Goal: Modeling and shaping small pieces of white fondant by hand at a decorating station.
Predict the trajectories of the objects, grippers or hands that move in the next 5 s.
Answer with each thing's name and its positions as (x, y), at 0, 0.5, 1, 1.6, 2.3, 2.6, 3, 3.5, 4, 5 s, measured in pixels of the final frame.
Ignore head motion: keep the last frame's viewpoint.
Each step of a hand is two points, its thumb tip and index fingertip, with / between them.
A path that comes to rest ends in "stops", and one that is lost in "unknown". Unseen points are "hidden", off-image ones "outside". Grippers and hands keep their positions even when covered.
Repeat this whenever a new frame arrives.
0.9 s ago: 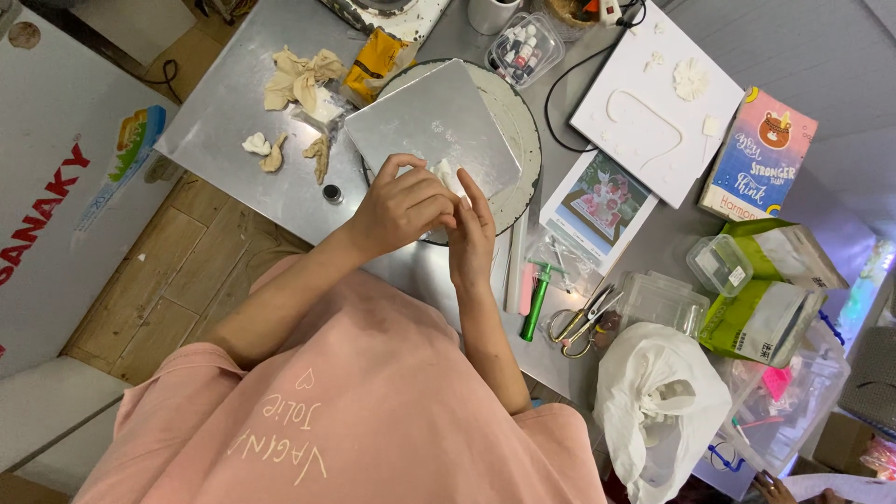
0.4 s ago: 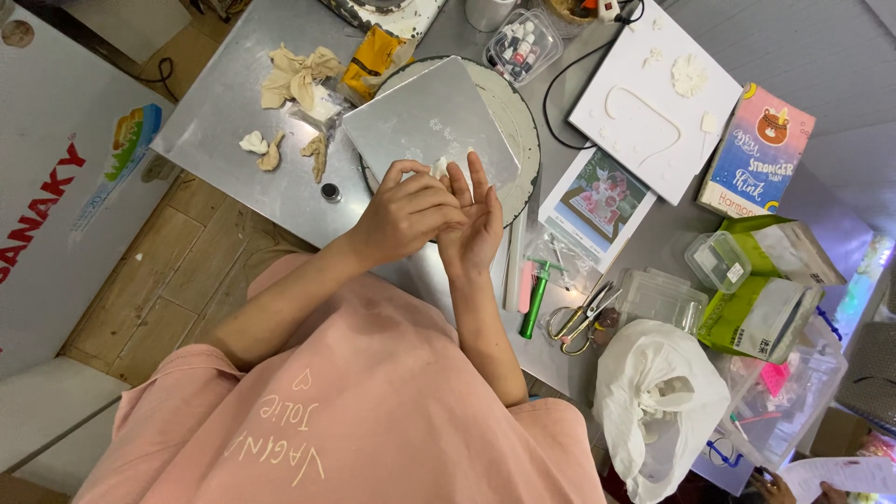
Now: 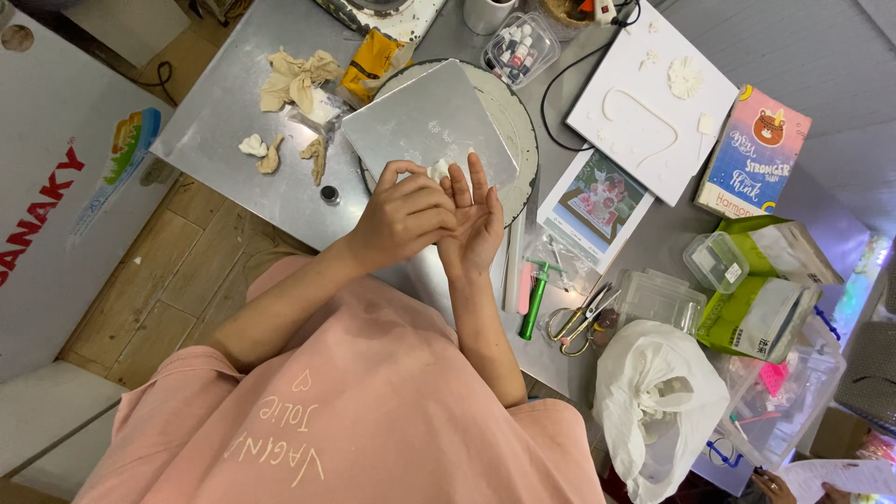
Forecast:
left hand: (458, 230)/(451, 225) (463, 238)/(469, 237) (462, 236)/(464, 231) (474, 270)/(491, 248) (462, 302)/(483, 231) (462, 306)/(494, 232) (464, 300)/(493, 227) (448, 301)/(474, 216) (458, 309)/(479, 230) (457, 311)/(472, 248)
right hand: (494, 190)/(475, 158) (512, 193)/(485, 156) (513, 192)/(487, 154) (541, 191)/(520, 152) (574, 201)/(545, 150) (568, 200)/(537, 150) (572, 204)/(541, 149) (585, 208)/(558, 152) stops

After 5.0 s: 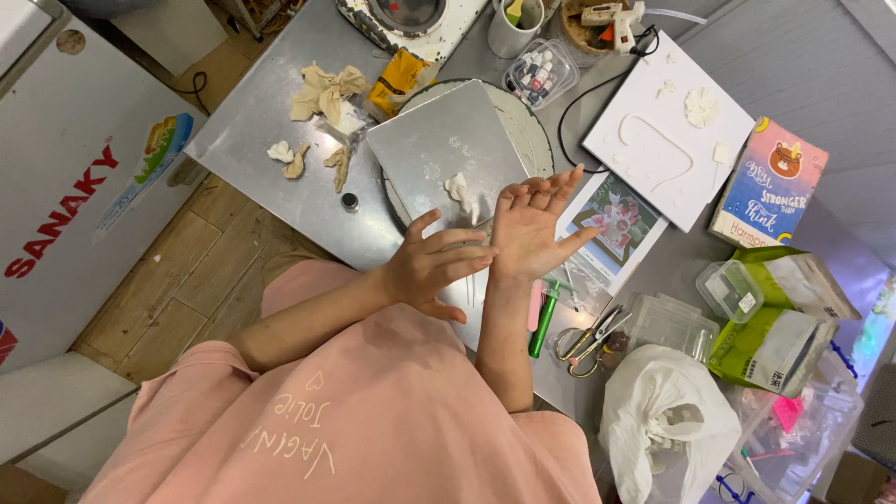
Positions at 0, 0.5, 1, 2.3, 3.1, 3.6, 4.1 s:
tiny piece of white fondant: hidden hidden hidden hidden (501, 215) (467, 244) (405, 218)
left hand: (469, 320)/(487, 259) (475, 314)/(491, 253) (472, 320)/(490, 260) (396, 186)/(471, 179) (453, 228)/(466, 193) (458, 251)/(450, 245) (379, 217)/(380, 222)
right hand: (604, 228)/(581, 171) (603, 228)/(579, 170) (603, 226)/(578, 169) (496, 213)/(512, 188) (498, 221)/(512, 215) (463, 245)/(489, 195) (420, 216)/(446, 170)

